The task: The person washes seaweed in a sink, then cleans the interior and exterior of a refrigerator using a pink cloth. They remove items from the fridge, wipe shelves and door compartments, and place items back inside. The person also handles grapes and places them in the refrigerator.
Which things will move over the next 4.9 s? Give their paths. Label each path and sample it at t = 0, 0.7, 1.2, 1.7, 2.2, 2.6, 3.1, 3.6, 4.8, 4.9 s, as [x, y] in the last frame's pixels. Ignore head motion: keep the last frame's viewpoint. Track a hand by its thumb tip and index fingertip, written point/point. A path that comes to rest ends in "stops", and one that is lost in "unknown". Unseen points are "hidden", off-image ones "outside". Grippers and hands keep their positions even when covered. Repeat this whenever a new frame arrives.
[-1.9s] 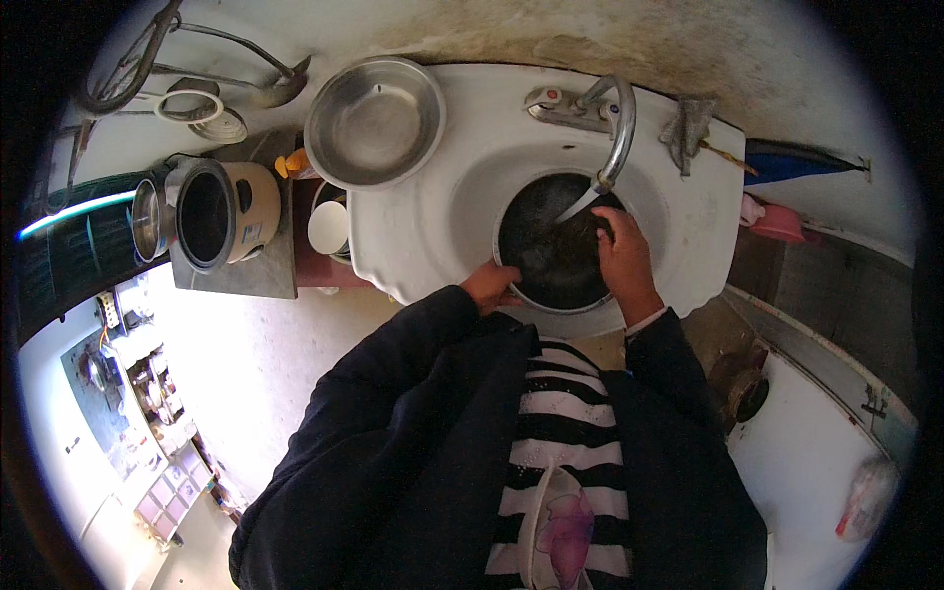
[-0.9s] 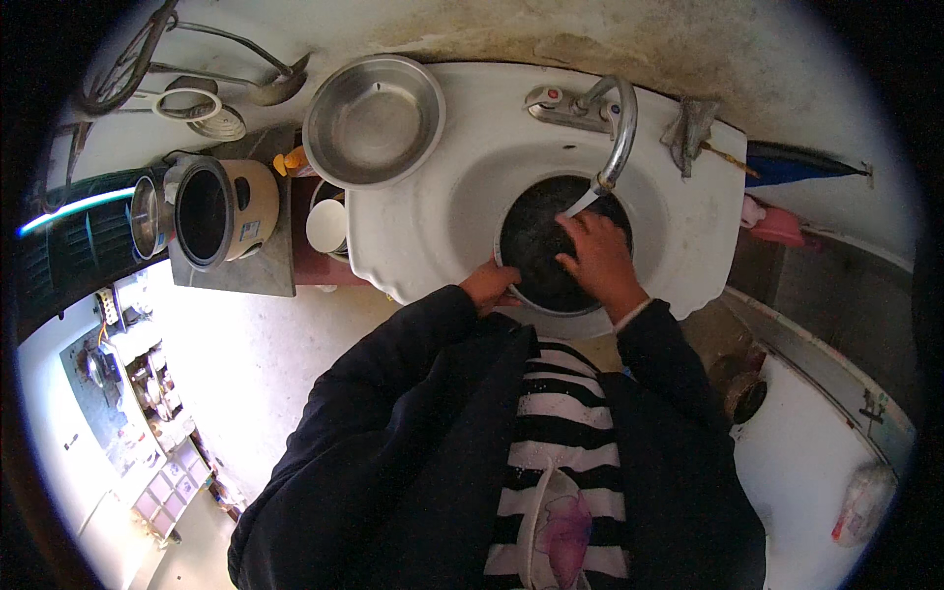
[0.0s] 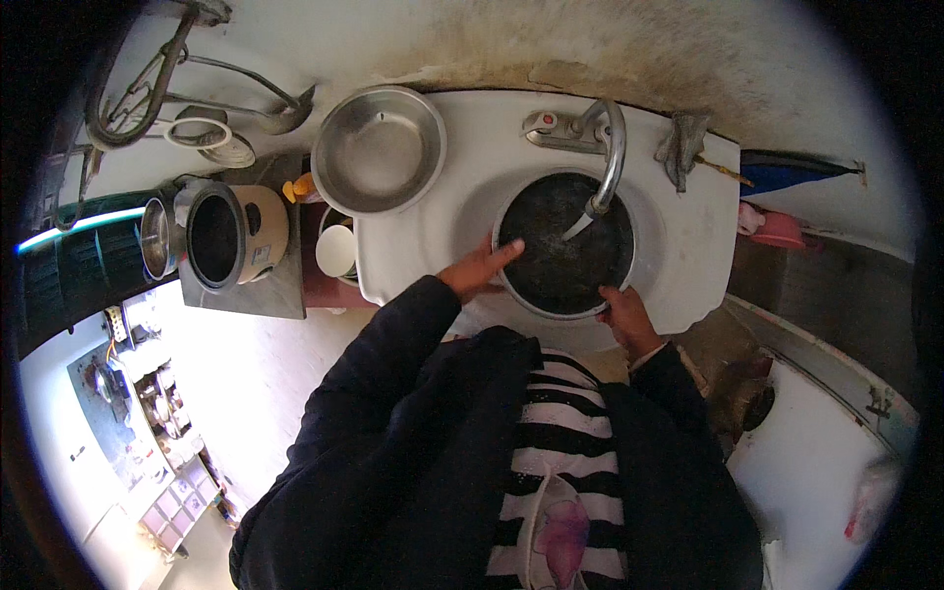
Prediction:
round metal basin with dark interior: [563, 245] [565, 264] [504, 305] [416, 412] [368, 479] [359, 499] [365, 508] [363, 503] [325, 528] [322, 530]
clump of dark green seaweed: [561, 254] [565, 265] [504, 315] [417, 409] [371, 482] [344, 539] outside outside [326, 533] [325, 534]
left hand: [517, 242]/[502, 232] [557, 166]/[523, 129] [474, 361]/[480, 355] [433, 456]/[436, 435] [397, 514]/[385, 487] [395, 530]/[394, 515] [408, 546]/[409, 539] [407, 541]/[409, 534] [356, 543]/[355, 536] [352, 544]/[350, 537]
right hand: [600, 287]/[600, 291] [603, 305]/[600, 301] [575, 310]/[575, 290] [448, 414]/[408, 417] [363, 490]/[350, 481] [331, 554]/[321, 547] outside outside [326, 535]/[325, 535] [323, 540]/[321, 540]

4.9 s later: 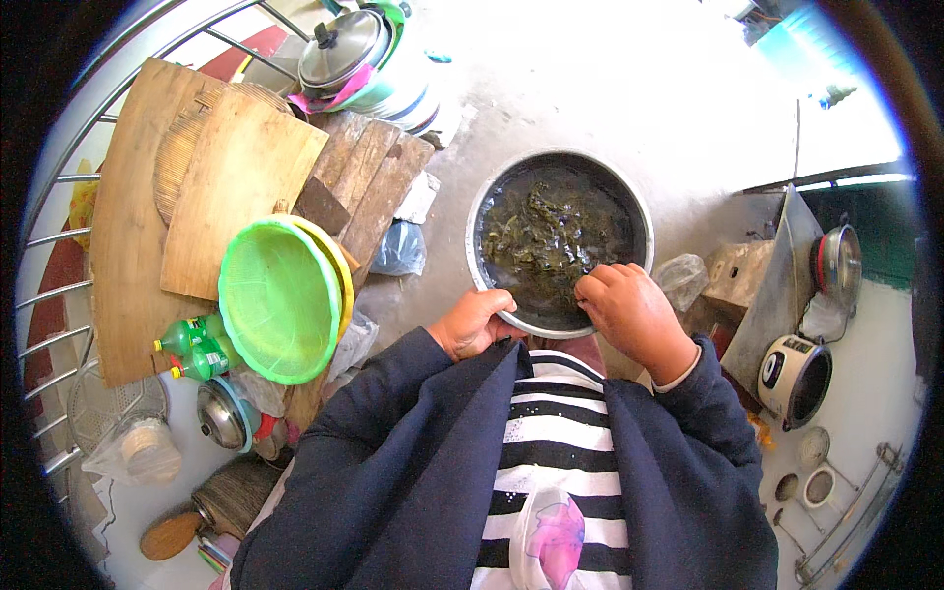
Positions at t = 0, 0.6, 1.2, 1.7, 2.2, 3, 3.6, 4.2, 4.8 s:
round metal basin with dark interior: [559, 245] [536, 152] [551, 120] [539, 105] [542, 95] [540, 95] [538, 90] [533, 87] [482, 100]
clump of dark green seaweed: [546, 239] [521, 121] [525, 83] [522, 55] [516, 68] [521, 39] outside outside [451, 76]
left hand: [511, 303]/[525, 302] [508, 208]/[522, 208] [509, 164]/[524, 170] [495, 144]/[509, 150] [502, 135]/[512, 139] [498, 137]/[512, 142] [487, 145]/[492, 152] [474, 133]/[483, 139] [448, 151]/[462, 151]
right hand: [587, 305]/[590, 298] [583, 179]/[566, 156] [555, 88]/[544, 82] [562, 71]/[548, 59] [553, 111]/[541, 72] [571, 51]/[531, 45] outside outside [502, 79]/[481, 73]

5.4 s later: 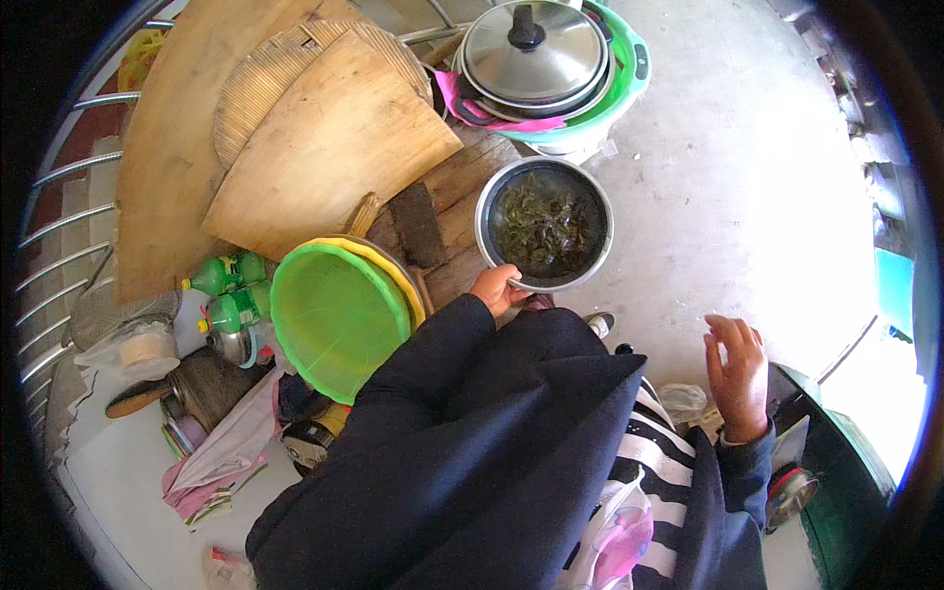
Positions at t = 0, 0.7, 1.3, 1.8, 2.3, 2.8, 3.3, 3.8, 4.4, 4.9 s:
round metal basin with dark interior: [544, 224] [495, 203] [471, 202] [412, 211] [412, 211] [412, 211] hidden hidden hidden hidden
clump of dark green seaweed: [541, 226] [493, 203] [475, 196] [463, 205] hidden hidden hidden hidden hidden hidden
left hand: [516, 271]/[517, 271] [486, 247]/[487, 252] [454, 238]/[463, 244] [588, 242]/[575, 234] [705, 37]/[702, 39] [626, 65]/[622, 73] outside outside unknown
right hand: [713, 338]/[712, 322] [746, 352]/[746, 345] [807, 363]/[808, 356] [843, 223]/[844, 212] [859, 140]/[859, 136] outside unknown

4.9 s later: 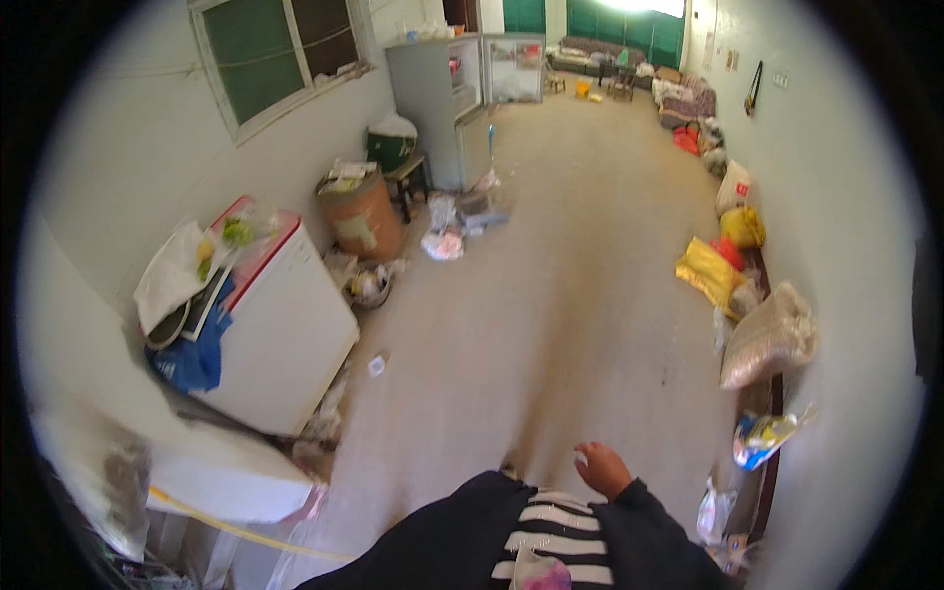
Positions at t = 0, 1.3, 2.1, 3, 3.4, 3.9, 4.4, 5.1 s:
left hand: [382, 524]/[380, 529] [506, 216]/[505, 220] [499, 180]/[498, 179] [456, 70]/[451, 70] [453, 69]/[451, 65] [442, 72]/[440, 73] stops
right hand: [577, 462]/[578, 451] [596, 183]/[595, 180] [555, 132]/[552, 132] [483, 78]/[477, 74] [453, 70]/[450, 67] [445, 73]/[442, 74] [448, 75]/[443, 73] [438, 71]/[433, 71]

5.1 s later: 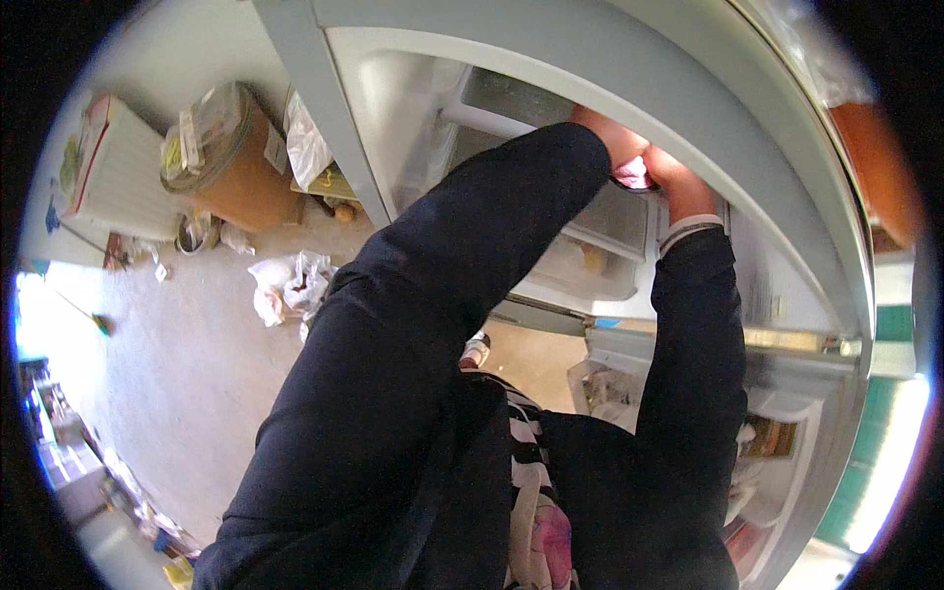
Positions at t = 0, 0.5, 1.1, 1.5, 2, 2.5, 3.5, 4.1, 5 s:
pink cloth with dark edging: [634, 171] [659, 122] [618, 170] [614, 182] [614, 158] [622, 162] [627, 173] [632, 173] [607, 167]
clear plastic bag of tomatoes: hidden hidden [626, 45] [659, 38] [643, 39] [678, 30] [719, 101] [690, 89] hidden
left hand: [652, 130]/[646, 119] [651, 126]/[643, 114] [606, 158]/[598, 150] [603, 155]/[599, 140] [605, 156]/[601, 145] [598, 149]/[596, 136] [594, 155]/[598, 141] [590, 153]/[594, 141] [585, 153]/[596, 132]
right hand: [647, 117]/[657, 105] [644, 122]/[652, 106] [595, 67]/[644, 37] [591, 58]/[603, 3] [653, 16]/[674, 12] [713, 38]/[730, 29] [750, 73]/[748, 79] [697, 125]/[698, 76] [559, 36]/[548, 8]

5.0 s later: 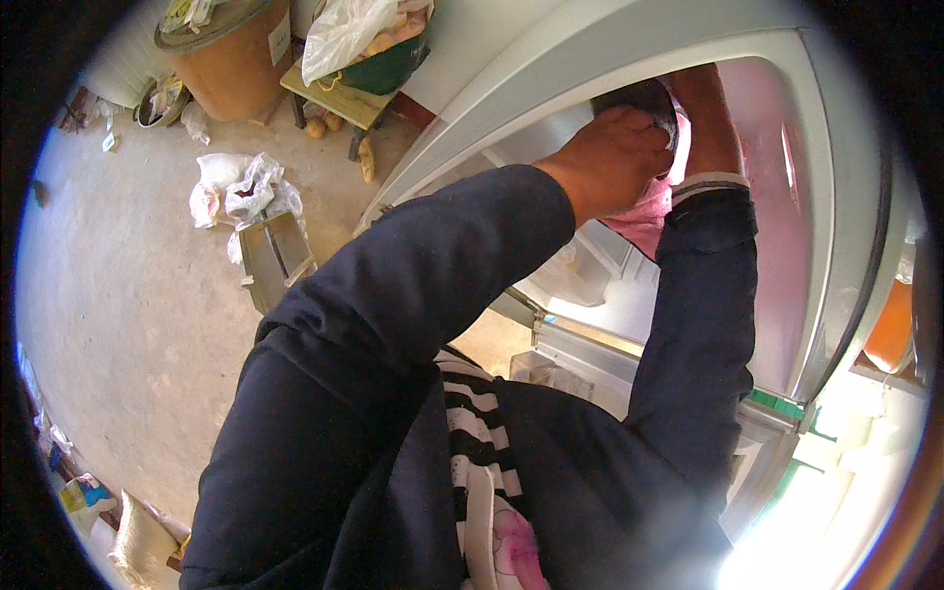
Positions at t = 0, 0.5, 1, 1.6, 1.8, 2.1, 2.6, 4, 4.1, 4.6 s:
pink cloth with dark edging: [652, 192] [667, 192] [658, 194] [669, 190] [668, 168] [627, 159] [630, 144] [582, 72] [561, 75] [527, 121]
left hand: [646, 174]/[665, 162] [654, 178]/[660, 166] [653, 178]/[661, 168] [647, 182]/[660, 167] [641, 157]/[657, 127] [628, 116]/[628, 78] [660, 80]/[660, 64] [577, 191]/[640, 154] [541, 182]/[602, 159] [522, 144]/[498, 9]
right hand: [651, 60]/[655, 33] [696, 111]/[707, 89] [678, 112]/[697, 78] [704, 134]/[714, 110] [655, 171]/[673, 150] [615, 138]/[619, 117] [632, 102]/[631, 92] [606, 38]/[598, 23] [553, 33]/[574, 11] [463, 137]/[503, 105]

